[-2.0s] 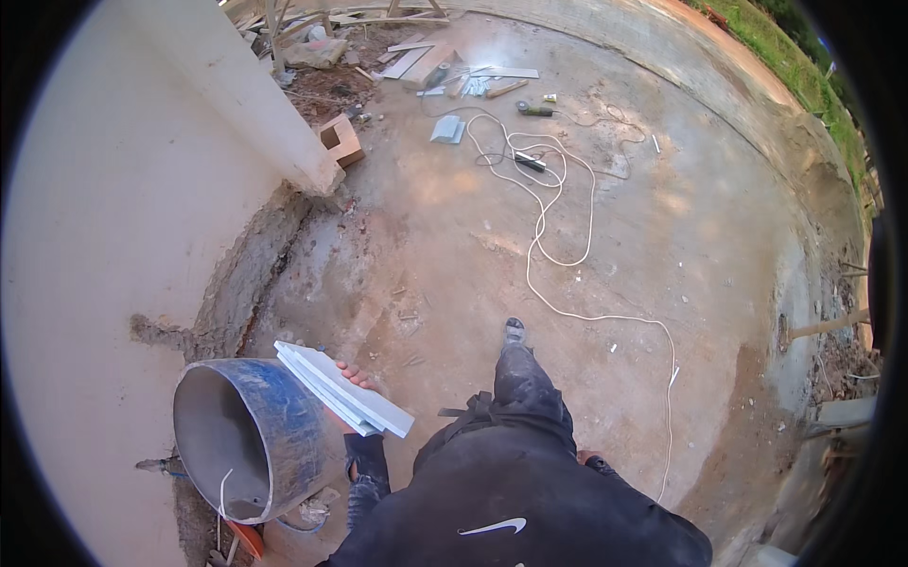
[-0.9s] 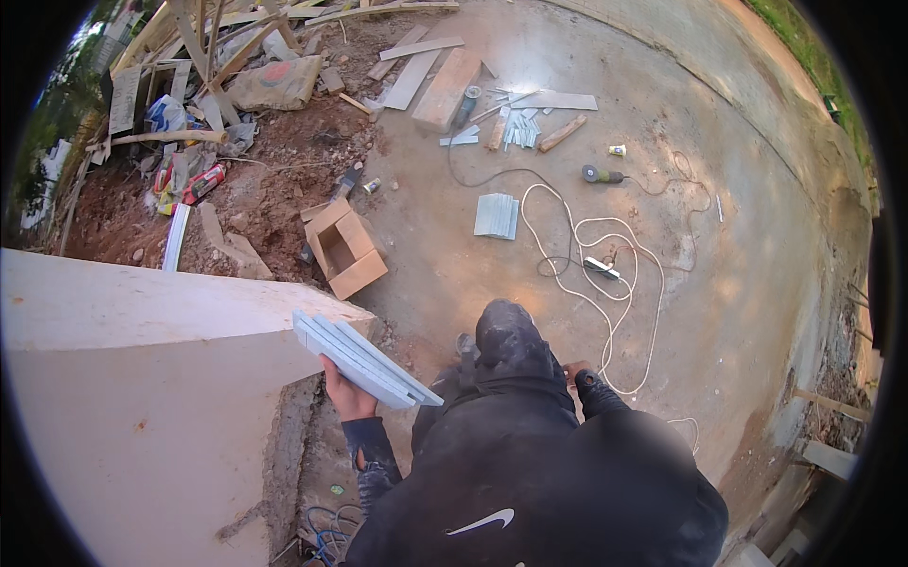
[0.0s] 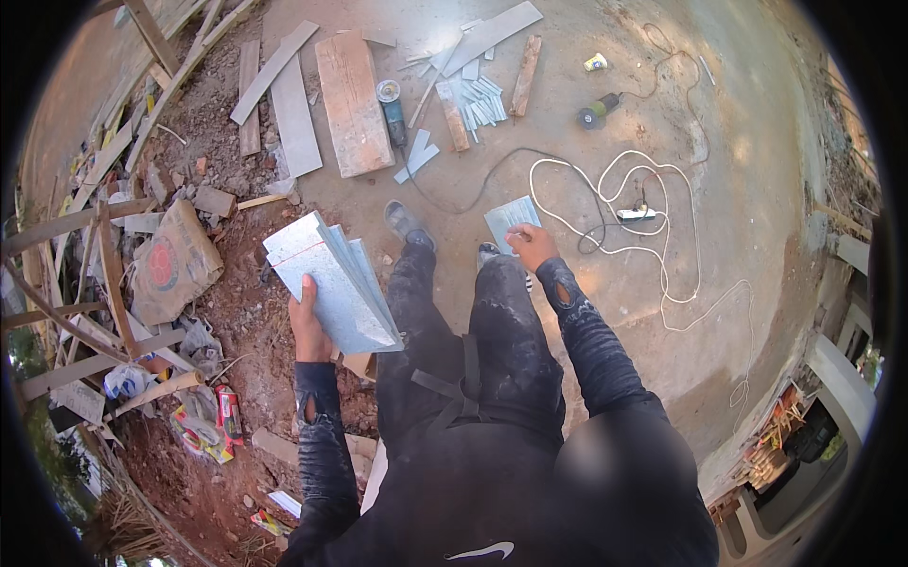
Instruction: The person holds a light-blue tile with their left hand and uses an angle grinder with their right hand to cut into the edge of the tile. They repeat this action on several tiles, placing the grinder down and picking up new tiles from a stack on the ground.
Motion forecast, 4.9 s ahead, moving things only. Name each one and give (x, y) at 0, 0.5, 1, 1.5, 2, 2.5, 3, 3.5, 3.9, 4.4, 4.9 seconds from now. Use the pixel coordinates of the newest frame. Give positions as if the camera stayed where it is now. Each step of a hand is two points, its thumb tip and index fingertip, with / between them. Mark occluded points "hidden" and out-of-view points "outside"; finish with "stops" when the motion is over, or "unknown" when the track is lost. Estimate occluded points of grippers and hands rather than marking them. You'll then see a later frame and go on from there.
stack of light-blue tiles: (335, 283) (375, 181) (420, 189) (451, 190) (449, 187) (450, 187) (442, 188) stops
light-blue tile with red line: (326, 286) (373, 181) (414, 187) (445, 190) stops
black power cord: (499, 163) (487, 187) (504, 159) (509, 172) (474, 147) stops
left hand: (306, 276)/(316, 266) (378, 168)/(373, 170) (424, 183)/(426, 177) (459, 186)/(454, 176) (453, 187)/(445, 175) (450, 189)/(447, 176) (399, 189)/(408, 184) (406, 172)/(404, 175) (404, 179)/(407, 177) (420, 189)/(426, 191) (426, 192)/(429, 193)
right hand: (507, 237)/(509, 233) (456, 214)/(459, 209) (492, 162)/(498, 162) (498, 176)/(502, 173) (465, 172)/(465, 169) (458, 190)/(455, 188) (455, 184)/(455, 184) (458, 193)/(455, 186) (464, 202)/(460, 194) (453, 153)/(453, 149) (402, 134)/(414, 124)

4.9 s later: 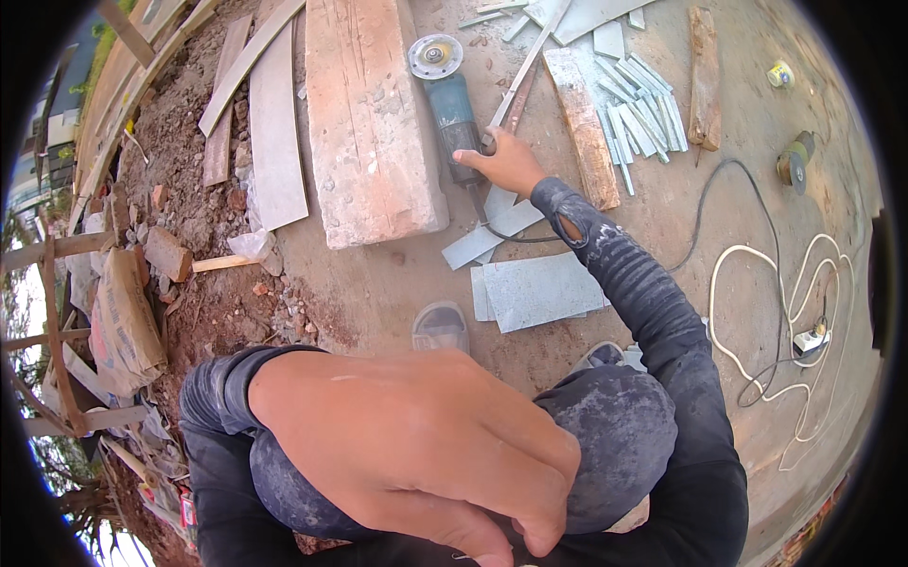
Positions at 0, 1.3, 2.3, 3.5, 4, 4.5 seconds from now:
light-blue tile with red line: (543, 292) (543, 292) (561, 283) (592, 136) stops
teal angle grinder: (450, 105) (714, 187) (700, 195) stops
left hand: (523, 555)/(536, 533) (596, 508)/(611, 515) (522, 325)/(548, 261) (553, 171)/(571, 116) (566, 166)/(550, 100) (558, 171)/(532, 99)
right hand: (456, 160)/(484, 140) (690, 233)/(696, 231) (692, 237)/(712, 224) (681, 227)/(710, 219) stops

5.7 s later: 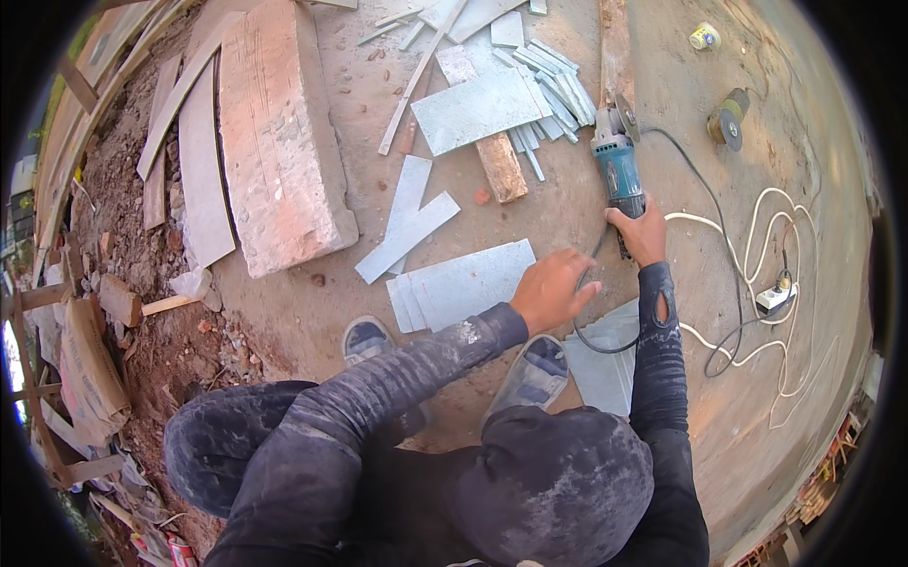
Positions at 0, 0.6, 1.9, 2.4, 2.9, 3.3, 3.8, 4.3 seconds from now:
light-blue tile with red line: (478, 111) (478, 111) (482, 108) (451, 107) stops
teal angle grinder: (617, 167) (674, 174) (618, 148) (511, 88) (496, 81) stops
left hand: (594, 294)/(591, 262) (612, 286)/(607, 200) (452, 131)/(412, 127) (448, 109)/(433, 103) stops
right hand: (612, 213)/(633, 197) (631, 218)/(626, 197) (601, 196)/(613, 179) (514, 146)/(540, 128) (493, 133)/(521, 118) (490, 133)/(520, 117) (491, 131)/(526, 111) (491, 131)/(525, 111)

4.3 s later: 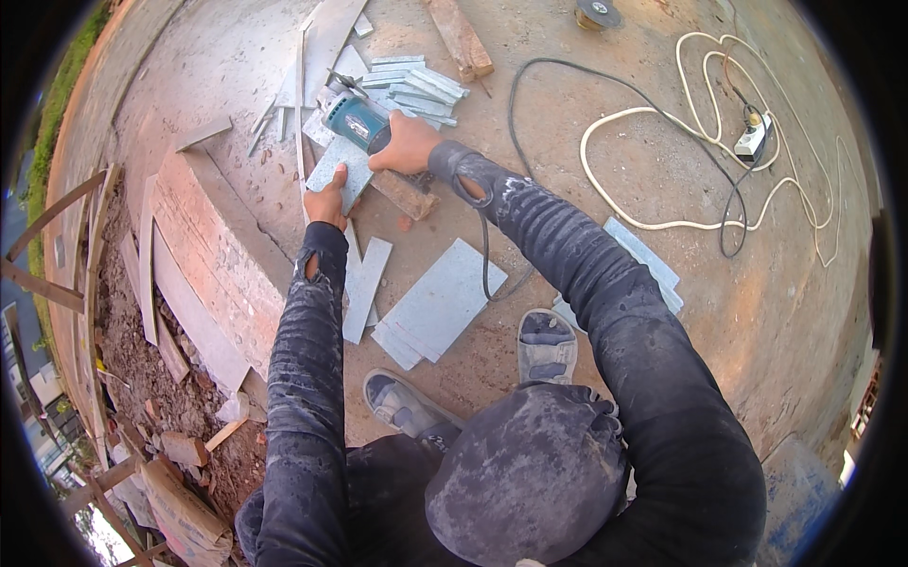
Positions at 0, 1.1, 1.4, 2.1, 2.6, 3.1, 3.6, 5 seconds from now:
teal angle grinder: (356, 120) (356, 122) (359, 123) (365, 126) (370, 132) (378, 138) (389, 145) (413, 164)
right hand: (375, 165)/(401, 126) (376, 166)/(400, 127) (378, 169)/(402, 126) (383, 173)/(406, 129) (390, 178)/(412, 135) (399, 183)/(420, 141) (411, 192)/(428, 152) (435, 213)/(449, 172)

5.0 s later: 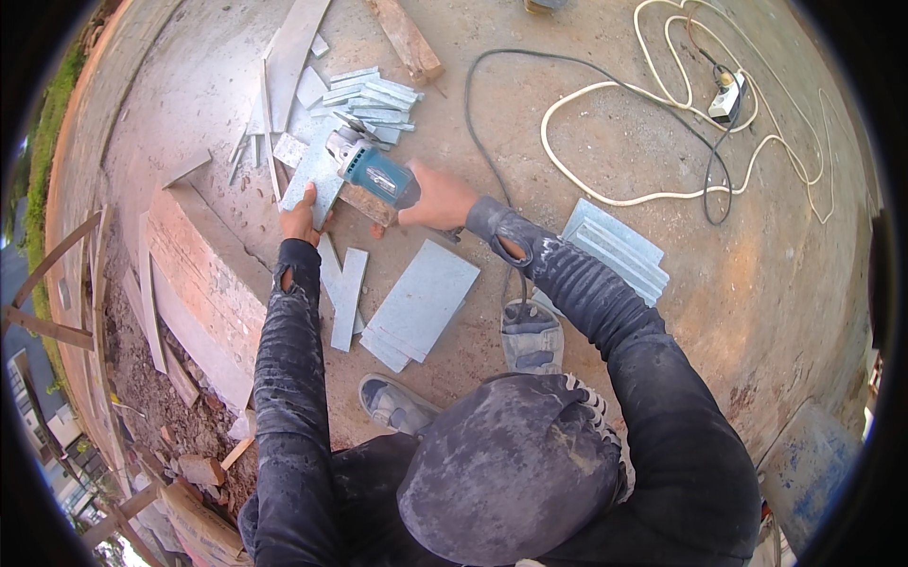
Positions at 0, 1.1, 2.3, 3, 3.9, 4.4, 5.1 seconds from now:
teal angle grinder: (377, 173) (373, 169) (335, 147) (325, 143) (328, 144) (333, 147) (337, 149)
right hand: (403, 218)/(414, 176) (401, 212)/(409, 176) (361, 189)/(376, 154) (348, 184)/(366, 149) (353, 186)/(370, 151) (358, 189)/(373, 153) (361, 189)/(377, 156)

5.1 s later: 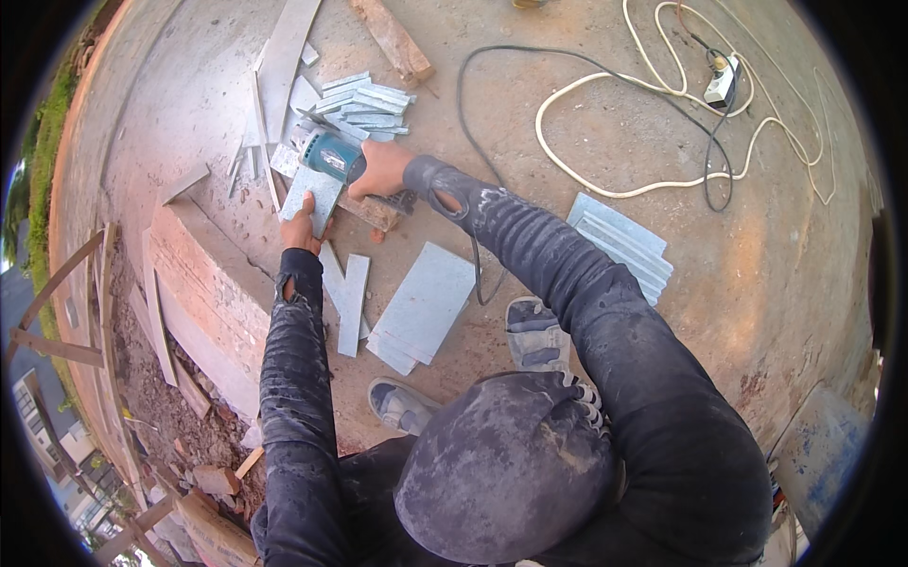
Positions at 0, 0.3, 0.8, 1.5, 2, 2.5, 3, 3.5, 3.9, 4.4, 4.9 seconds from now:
teal angle grinder: (332, 156) (336, 157) (338, 157) (344, 162) (349, 163) (353, 165) (354, 166) (356, 168) (358, 169) stops
right hand: (358, 195)/(372, 161) (362, 196)/(376, 160) (366, 197)/(379, 163) (370, 201)/(382, 166) (374, 202)/(386, 169) (380, 204)/(390, 172) (382, 206)/(392, 173) (384, 208)/(395, 175) (385, 209)/(395, 177) stops

